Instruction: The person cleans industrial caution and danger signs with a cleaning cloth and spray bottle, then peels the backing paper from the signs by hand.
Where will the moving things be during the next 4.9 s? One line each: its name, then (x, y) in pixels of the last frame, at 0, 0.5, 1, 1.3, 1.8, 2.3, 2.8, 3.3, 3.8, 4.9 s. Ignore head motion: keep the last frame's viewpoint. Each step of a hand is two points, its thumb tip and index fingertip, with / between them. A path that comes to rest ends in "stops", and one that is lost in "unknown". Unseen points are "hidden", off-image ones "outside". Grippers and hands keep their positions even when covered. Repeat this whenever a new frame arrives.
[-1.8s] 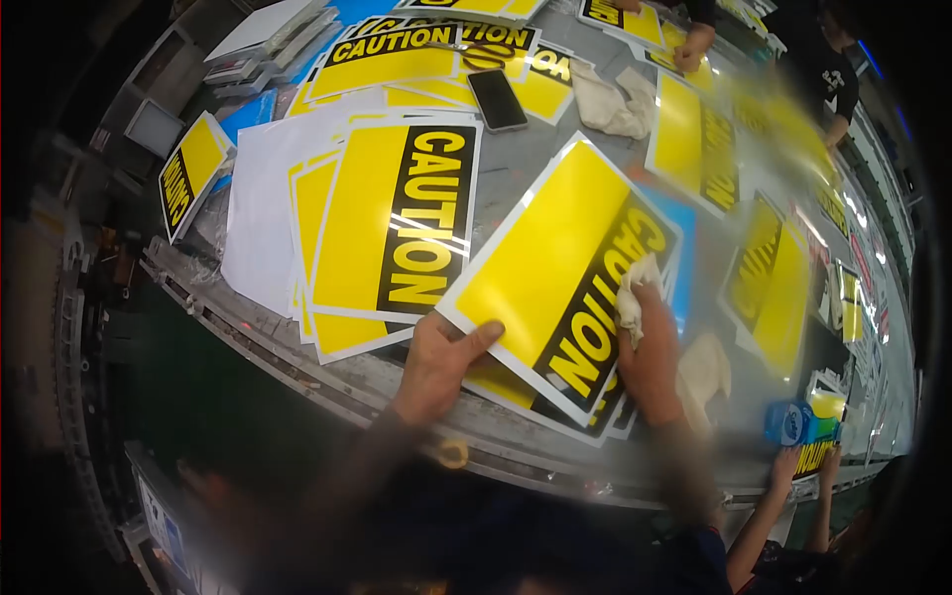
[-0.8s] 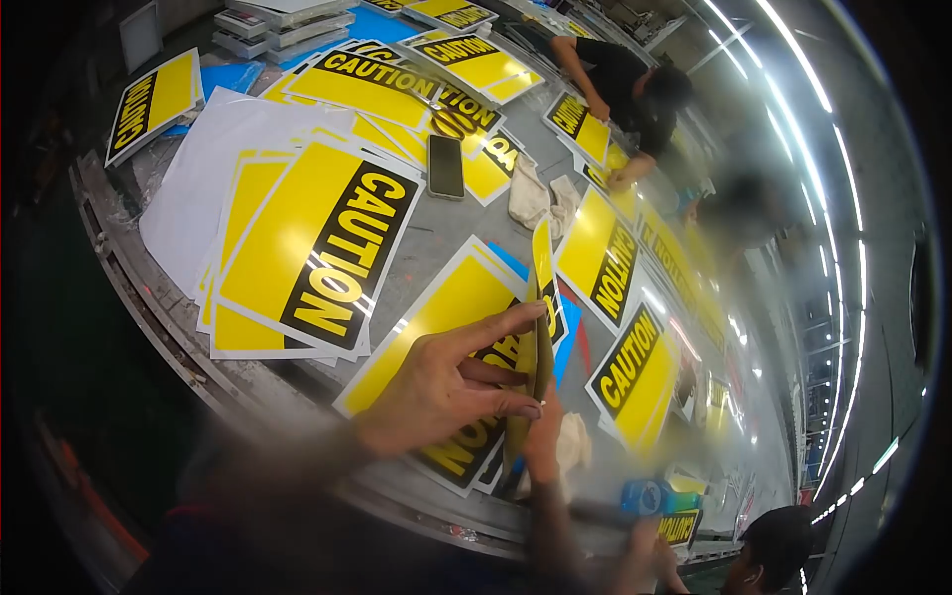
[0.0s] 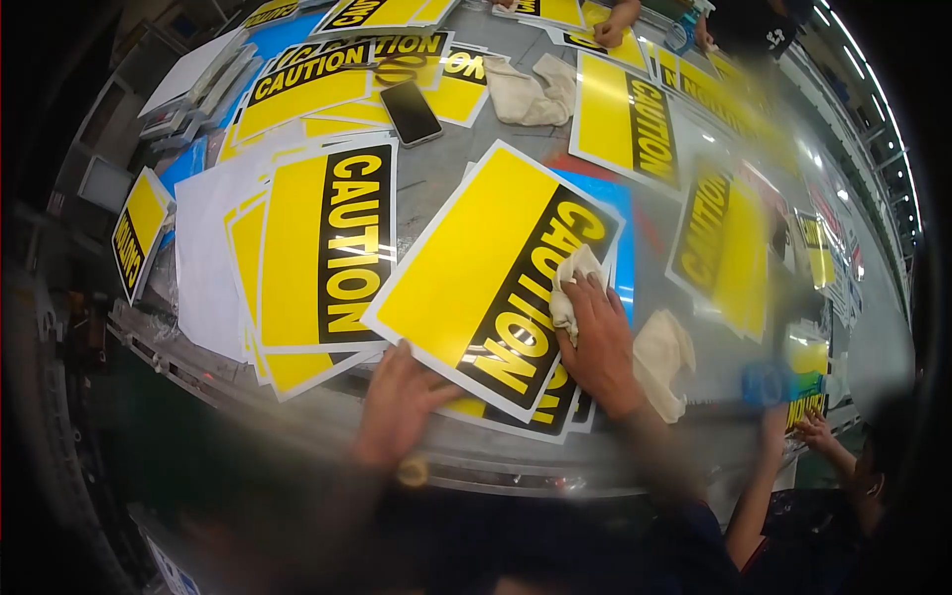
white cleaning cloth: (574, 289) (587, 196) (530, 268) (619, 229) (616, 253) (601, 287) (617, 256) (598, 240) (486, 330) (497, 384)
left hand: (411, 341)/(433, 322) (442, 340)/(447, 325) stops
right hand: (562, 326)/(565, 284) (567, 232)/(569, 203) (538, 289)/(531, 257) (602, 268)/(599, 239) (605, 286)/(603, 251) (600, 316)/(590, 289) (603, 302)/(604, 272) (593, 287)/(586, 250) (513, 335)/(495, 290) (514, 418)/(482, 393)

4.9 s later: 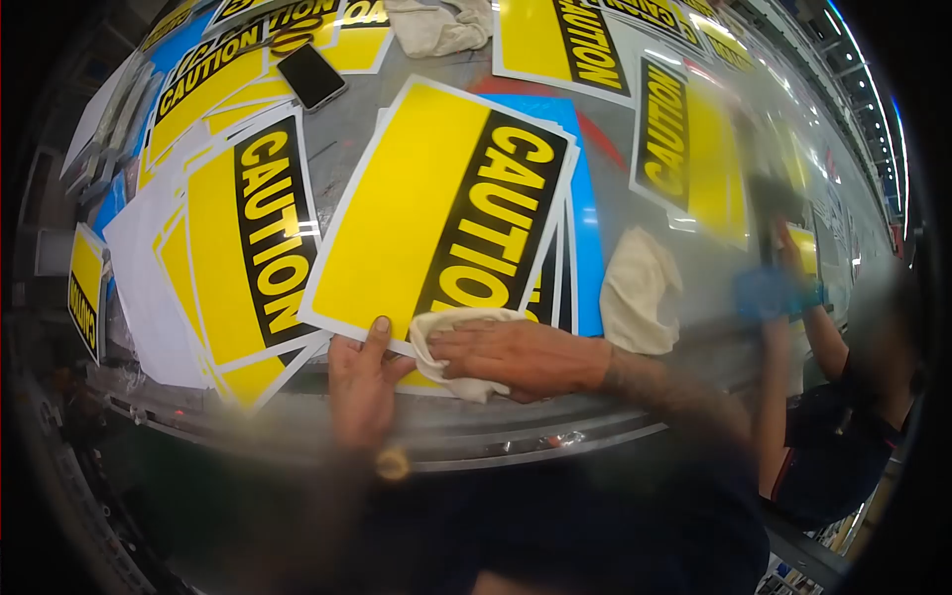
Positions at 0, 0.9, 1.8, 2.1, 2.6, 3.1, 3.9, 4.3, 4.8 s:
white cleaning cloth: (458, 350) (511, 160) (381, 272) (459, 224) (592, 154) (465, 217) (429, 333) (480, 338) (455, 248)
yellow caution sign: (443, 216) (438, 219) (443, 216) (347, 211) (248, 241) stops
yellow caution sign: (530, 353) (530, 353) (530, 353) (530, 353) (530, 353) (448, 241) (440, 214) (445, 230) (442, 230)
left hand: (381, 319)/(379, 312) (390, 331)/(382, 308) (387, 322)/(385, 297) (283, 359)/(278, 328) (185, 379)/(198, 394) (369, 329)/(324, 262) (374, 301)/(379, 292) (382, 305)/(386, 295) (380, 305)/(389, 295)
right hand: (487, 383)/(442, 365) (514, 205)/(492, 166) (404, 289)/(378, 259) (582, 94)/(583, 83) (593, 176)/(588, 140) (495, 255)/(470, 225) (463, 362)/(419, 339) (512, 359)/(470, 340) (461, 315)/(435, 276)

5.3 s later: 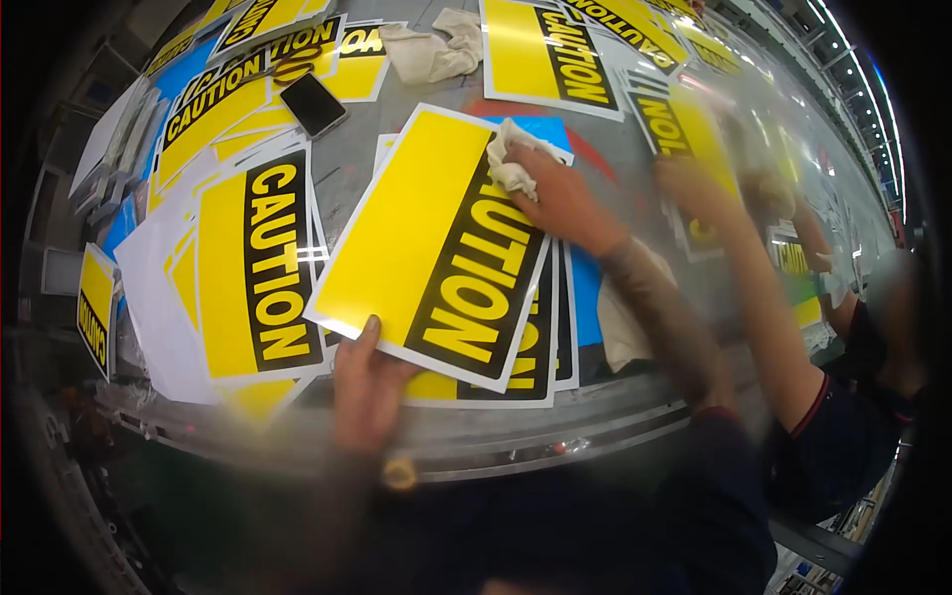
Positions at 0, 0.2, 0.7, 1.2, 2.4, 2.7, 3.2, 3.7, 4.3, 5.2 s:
white cleaning cloth: (512, 161) (485, 203) (500, 221) (550, 160) (468, 135) (399, 125) (440, 133) (606, 151) (522, 191) (510, 223)
yellow caution sign: (434, 245) (436, 245) (434, 241) (431, 242) (431, 241) (435, 241) (439, 244) (426, 248) (419, 258) (413, 265)
left hand: (380, 319)/(395, 297) (421, 326)/(420, 305) (425, 333)/(413, 308) (420, 338)/(407, 317) (426, 341)/(411, 315) (419, 336)/(417, 328) (419, 330)/(413, 318) (411, 340)/(399, 315) (406, 347)/(391, 322) (383, 330)/(386, 309)
right hand: (512, 189)/(509, 161) (484, 245)/(471, 208) (517, 257)/(497, 212) (545, 193)/(538, 163) (457, 166)/(456, 140) (382, 147)/(387, 127) (436, 161)/(437, 140) (597, 167)/(602, 137) (528, 217)/(523, 185) (512, 280)/(495, 245)

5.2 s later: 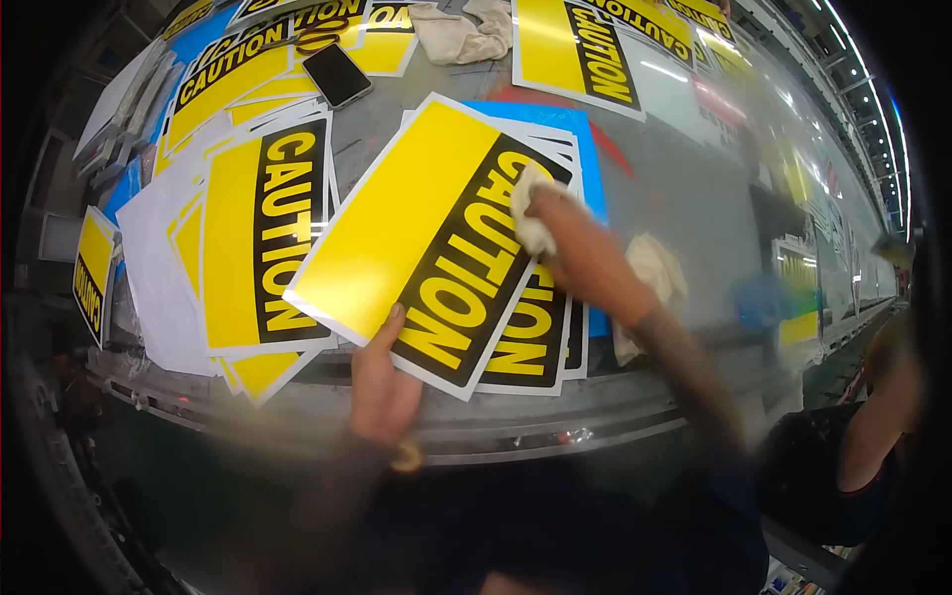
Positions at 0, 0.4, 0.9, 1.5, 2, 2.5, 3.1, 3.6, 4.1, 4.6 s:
white cleaning cloth: (534, 208) (551, 159) (456, 325) (483, 179) (607, 139) (632, 186) (542, 216) (457, 262) (458, 298) (500, 225)
yellow caution sign: (431, 242) (426, 242) (429, 237) (423, 238) (353, 241) (229, 231) stops
yellow caution sign: (525, 342) (525, 342) (525, 342) (525, 342) (525, 342) (525, 342) (459, 258) (473, 253) (466, 240) (493, 216)
left hand: (399, 307)/(401, 285) (400, 311)/(399, 291) (395, 309)/(394, 289) (371, 305)/(401, 284) (298, 325)/(324, 296) (277, 375)/(282, 396) (393, 351)/(391, 321) (395, 337)/(396, 319) (395, 328)/(396, 312) (423, 331)/(388, 260)
right hand: (531, 266)/(518, 229) (549, 194)/(544, 157) (478, 358)/(441, 328) (504, 202)/(497, 166) (590, 156)/(595, 122) (628, 213)/(629, 164) (533, 265)/(524, 225) (497, 283)/(468, 250) (487, 318)/(460, 289) (494, 255)/(487, 223)

